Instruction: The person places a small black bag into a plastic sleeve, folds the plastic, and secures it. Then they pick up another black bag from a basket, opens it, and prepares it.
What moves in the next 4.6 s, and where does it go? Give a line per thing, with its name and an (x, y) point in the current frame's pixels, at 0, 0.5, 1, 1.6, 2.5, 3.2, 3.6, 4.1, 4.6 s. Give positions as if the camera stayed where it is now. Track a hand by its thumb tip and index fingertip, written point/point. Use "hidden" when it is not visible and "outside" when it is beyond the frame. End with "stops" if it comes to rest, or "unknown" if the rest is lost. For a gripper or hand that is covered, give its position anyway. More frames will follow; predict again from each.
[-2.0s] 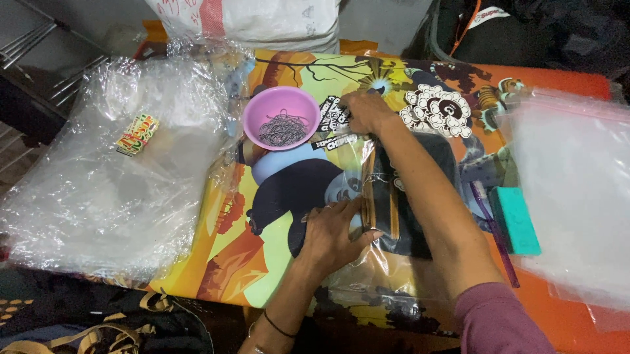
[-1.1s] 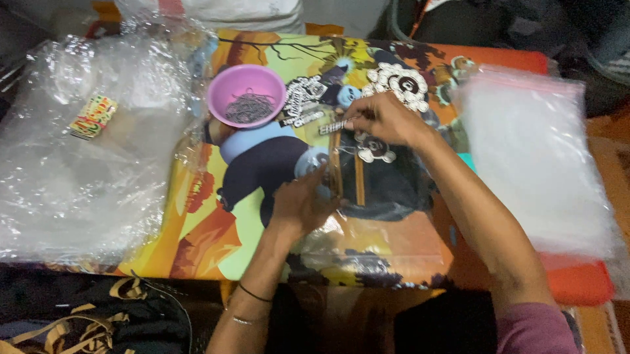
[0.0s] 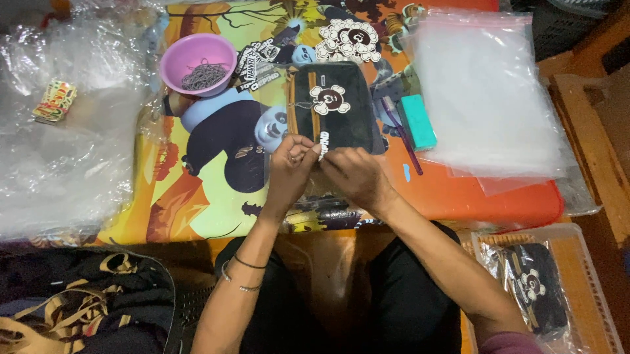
black and white logo sticker: (323, 146) hidden hidden hidden (311, 124) (308, 115) (309, 121) stops
left hand: (321, 147)/(313, 147) (318, 207)/(312, 195) (313, 179)/(315, 174) (321, 167)/(319, 169) (329, 176)/(322, 168) (324, 177)/(320, 160) (328, 181)/(333, 152) (312, 212)/(311, 181) (309, 220)/(313, 198)
right hand: (326, 162)/(324, 160) (385, 131)/(382, 130) (370, 165)/(367, 168) (326, 171)/(332, 175) (315, 181)/(302, 136) (308, 168)/(301, 136) (330, 210)/(328, 188) (363, 219)/(367, 189) (362, 208)/(361, 199)

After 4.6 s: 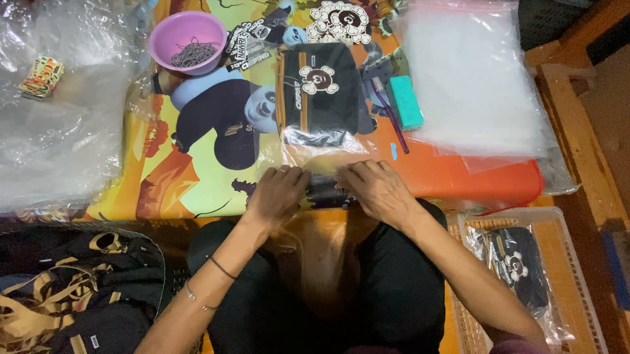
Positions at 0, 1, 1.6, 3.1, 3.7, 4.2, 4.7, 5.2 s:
left hand: (299, 201)/(302, 179) (305, 185)/(305, 182) (269, 183)/(272, 186) (296, 193)/(295, 188) (293, 192)/(295, 189) (284, 191)/(288, 191) (271, 192)/(276, 193) (280, 190)/(287, 177)
right hand: (350, 186)/(348, 178) (357, 169)/(364, 177) (376, 169)/(386, 180) (321, 182)/(326, 187) (347, 178)/(353, 188) (367, 175)/(374, 186) (382, 173)/(387, 186) (380, 172)/(387, 188)

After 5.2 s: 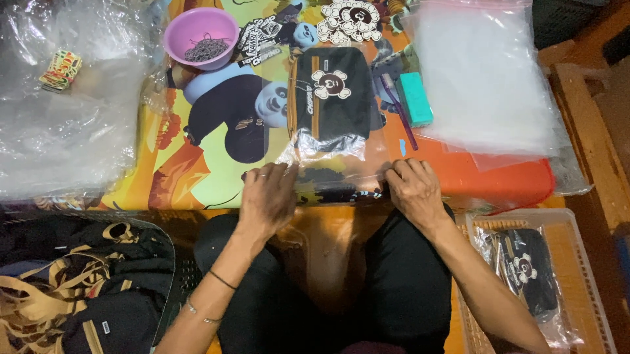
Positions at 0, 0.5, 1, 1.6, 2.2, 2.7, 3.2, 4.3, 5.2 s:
black bag with bear tag: (331, 96) (331, 96) (331, 96) (332, 103) (335, 105) (356, 162) (495, 194) (566, 286) (537, 277)
clear plastic sleeve: (331, 120) (331, 120) (330, 119) (335, 125) (340, 131) (382, 202) (528, 246) (571, 306) (542, 290)
black and white logo sticker: (310, 100) (310, 100) (310, 100) (310, 100) (313, 111) (333, 170) (486, 213) (559, 294) hidden
left hand: (288, 184)/(295, 171) (313, 187)/(316, 184) (323, 181)/(325, 181) (335, 183)/(332, 182) (362, 249)/(363, 251) (368, 191)/(368, 176) (459, 171)/(477, 169) (522, 258)/(513, 244) (479, 275)/(490, 258)
right hand: (388, 168)/(395, 184) (392, 167)/(395, 179) (393, 168)/(394, 177) (346, 190)/(334, 204) (357, 173)/(343, 157) (450, 230)/(435, 204) outside outside (504, 302)/(527, 285)

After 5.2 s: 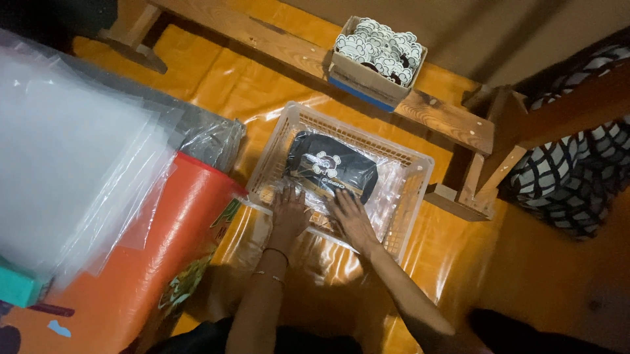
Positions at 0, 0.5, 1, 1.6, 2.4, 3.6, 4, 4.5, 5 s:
clear plastic sleeve: (340, 179) (344, 178) (319, 192) stops
teal block brush: (16, 286) (16, 286) (16, 286) outside outside outside outside outside outside
purple toothbrush: (34, 307) (34, 307) (34, 307) (34, 307) outside outside outside outside outside
left hand: (312, 212)/(303, 193) (302, 207)/(292, 196) (164, 322)/(167, 317) outside outside outside outside outside outside
right hand: (335, 219)/(327, 196) (336, 215)/(325, 191) (213, 250)/(202, 250) outside outside outside outside outside outside

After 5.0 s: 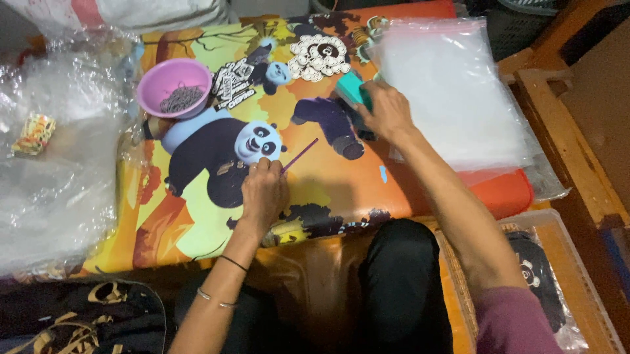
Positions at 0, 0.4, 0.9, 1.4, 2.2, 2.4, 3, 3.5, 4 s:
teal block brush: (354, 92) (342, 143) (379, 124) (378, 101) (385, 109) stops
purple toothbrush: (295, 159) (284, 152) (321, 144) (365, 114) (375, 124) stops
black bag with tan strap: (108, 334) (108, 334) (108, 334) (108, 334) (108, 334) (108, 334) outside outside outside
left hand: (283, 173)/(278, 172) (277, 167)/(274, 168) (320, 157)/(315, 158) (369, 137)/(373, 127) (239, 200)/(226, 179) (215, 231)/(192, 212) outside outside outside
right hand: (360, 108)/(360, 90) (353, 160)/(351, 147) (376, 141)/(388, 126) (375, 121)/(381, 113) (324, 163)/(325, 155) (322, 161)/(326, 156) (116, 353)/(116, 342) outside outside/(80, 341)

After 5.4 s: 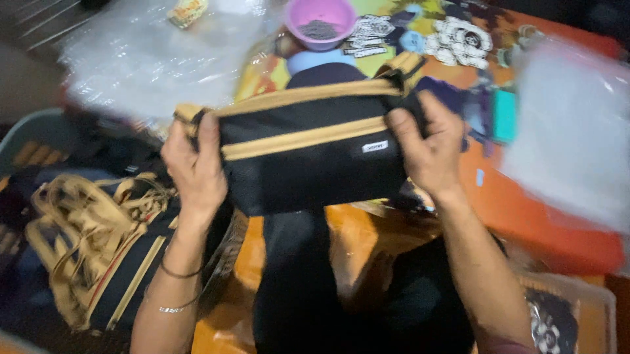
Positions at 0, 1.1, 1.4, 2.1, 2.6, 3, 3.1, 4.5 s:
black bag with tan strap: (310, 149) (384, 154) (378, 141) (354, 114) (407, 109) (422, 92) stops
left hand: (205, 117)/(211, 133) (379, 93)/(361, 87) (394, 145)/(381, 114) (347, 141)/(337, 106) (372, 137)/(370, 120) (374, 115)/(373, 96) (374, 114)/(373, 96) (300, 116)/(307, 117)
right hand: (396, 107)/(401, 122) (425, 148)/(429, 133) (417, 147)/(424, 140) (402, 150)/(409, 143) (447, 147)/(442, 140) (404, 174)/(402, 162) (401, 185)/(402, 173) (475, 153)/(480, 154)

